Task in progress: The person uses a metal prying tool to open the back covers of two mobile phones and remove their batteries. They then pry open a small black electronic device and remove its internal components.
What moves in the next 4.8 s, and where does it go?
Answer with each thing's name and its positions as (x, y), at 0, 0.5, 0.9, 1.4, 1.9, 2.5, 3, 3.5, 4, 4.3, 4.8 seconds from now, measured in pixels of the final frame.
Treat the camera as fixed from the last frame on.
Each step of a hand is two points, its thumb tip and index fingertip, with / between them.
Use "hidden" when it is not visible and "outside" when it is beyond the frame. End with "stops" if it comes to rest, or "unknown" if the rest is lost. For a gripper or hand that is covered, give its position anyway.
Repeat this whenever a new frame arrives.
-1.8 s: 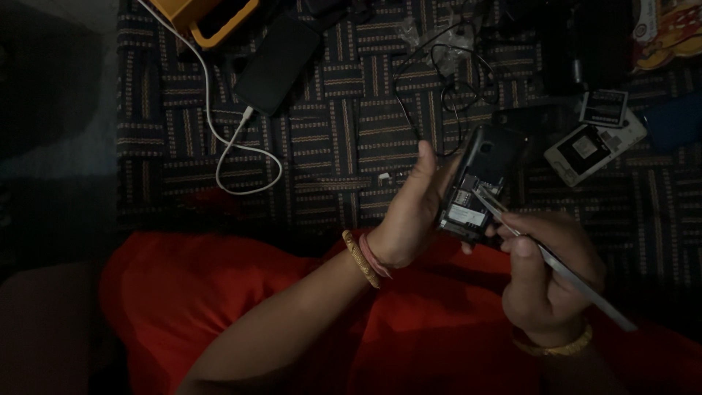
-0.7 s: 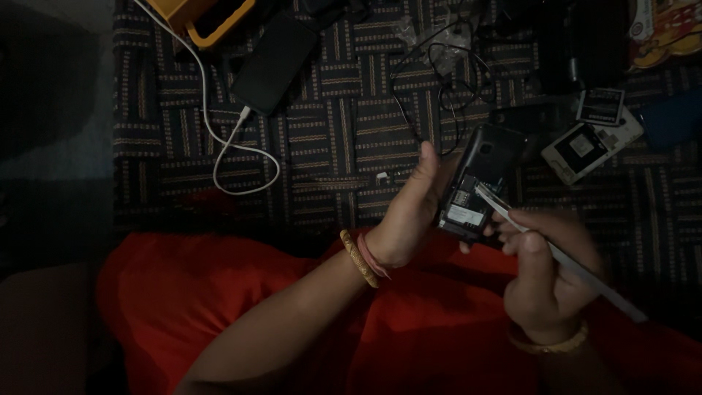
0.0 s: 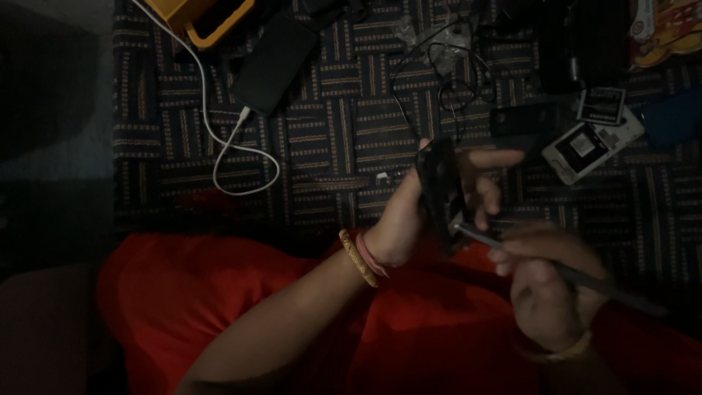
black phone with open back: hidden (521, 184) (521, 186) outside outside outside outside outside outside outside hidden
metal tweezers prying tool: (559, 270) (511, 235) hidden hidden hidden (616, 80) (449, 65) outside outside hidden hidden
left hand: (418, 143)/(506, 167) (423, 135)/(505, 150) (431, 140)/(473, 157) (448, 141)/(469, 153) (418, 112)/(448, 126) (379, 98)/(394, 108) (362, 79)/(377, 88) outside/(350, 15) outside outside outside
right hand: (537, 250)/(511, 240) (481, 208)/(479, 180) (460, 206)/(457, 183) (650, 148)/(656, 145) (667, 157)/(693, 147) (543, 48)/(566, 21) (437, 64)/(437, 46) (428, 1)/outside outside outside outside

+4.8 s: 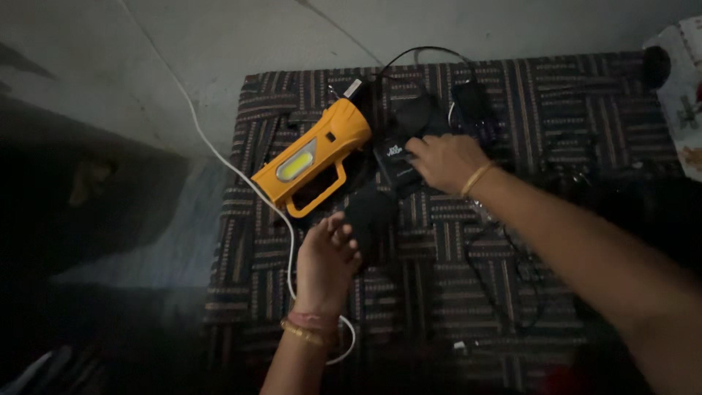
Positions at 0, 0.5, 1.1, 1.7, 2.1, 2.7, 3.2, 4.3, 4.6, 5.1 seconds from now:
metal tweezers prying tool: hidden hidden hidden (464, 230) (459, 233) (457, 283) (454, 292) (427, 332) (428, 329) (446, 292)
dark blue keypad phone: (476, 111) (449, 105) (410, 194) (368, 289) (348, 290) (304, 292) (306, 288) (307, 286) (310, 286) (327, 290)
left hand: (323, 222)/(342, 219) (322, 224)/(341, 220) (341, 234)/(363, 228) (353, 266)/(367, 250) (318, 263)/(348, 253) (289, 270)/(301, 261) (292, 272)/(298, 245) (338, 276)/(300, 240) (334, 289)/(301, 243) (364, 303)/(339, 261)
right hand: (414, 161)/(415, 149) (437, 120)/(457, 90) (415, 185)/(413, 198) (475, 177)/(427, 214) (482, 210)/(448, 233) (442, 292)/(435, 281) (432, 306)/(418, 290) (399, 350)/(387, 321) (400, 346)/(392, 319) (392, 327)/(381, 302)

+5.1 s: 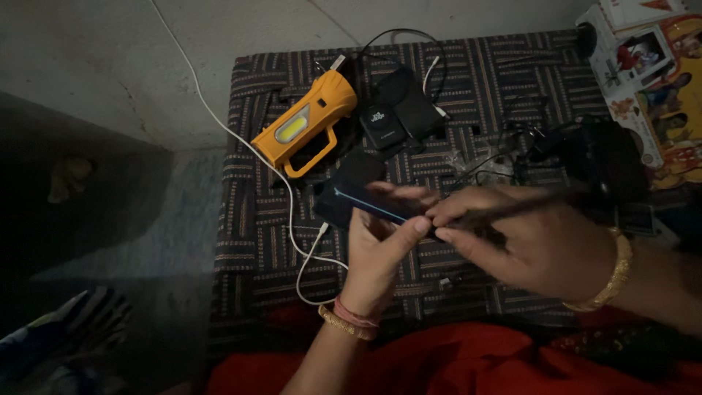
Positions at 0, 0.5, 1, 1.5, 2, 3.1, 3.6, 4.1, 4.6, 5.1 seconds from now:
metal tweezers prying tool: (507, 208) (514, 201) (508, 223) (497, 224) (515, 177) (516, 230) (498, 233) (464, 253) (514, 207) (546, 216)
dark blue keypad phone: (386, 208) (389, 210) (383, 210) (384, 212) (390, 211) (400, 210) (396, 209) (393, 209) (407, 216) (408, 219)
left hand: (422, 220)/(396, 185) (419, 227)/(396, 187) (417, 222)/(392, 195) (416, 222)/(392, 200) (419, 221)/(398, 203) (436, 234)/(411, 197) (426, 228)/(404, 198) (422, 222)/(401, 196) (434, 233)/(418, 202) (423, 241)/(420, 191)
right hand: (450, 241)/(438, 220) (449, 238)/(435, 217) (441, 229)/(434, 202) (435, 228)/(430, 205) (445, 223)/(431, 212) (460, 244)/(444, 230) (449, 239)/(433, 215) (430, 233)/(421, 213) (448, 228)/(440, 204) (478, 234)/(464, 216)

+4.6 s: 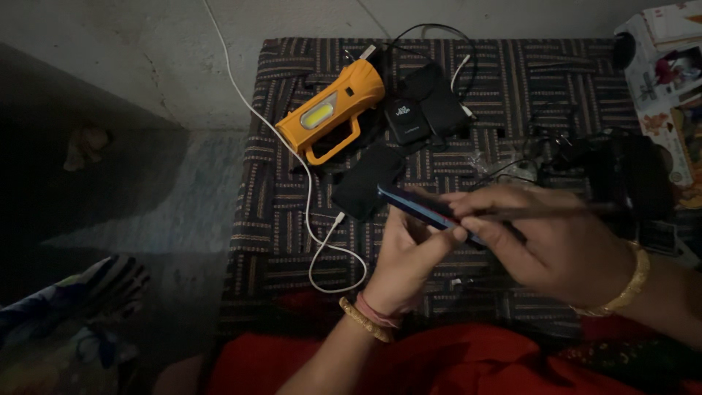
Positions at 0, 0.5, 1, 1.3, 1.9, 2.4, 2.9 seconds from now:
metal tweezers prying tool: (543, 212) (578, 222) (600, 152) (589, 170) (528, 157) (511, 197) (588, 130)
dark blue keypad phone: (428, 214) (429, 216) (459, 251) (459, 251) (463, 268) (466, 281) (459, 262)
left hand: (455, 232)/(439, 200) (445, 239)/(443, 190) (458, 244)/(495, 219) (461, 244)/(494, 224) (471, 258)/(495, 250) (477, 269)/(501, 266) (469, 253)/(496, 238)
right hand: (472, 229)/(465, 203) (505, 236)/(492, 217) (509, 211)/(496, 202) (504, 218)/(495, 207) (485, 220)/(484, 219) (484, 230)/(498, 243) (526, 192)/(508, 193)

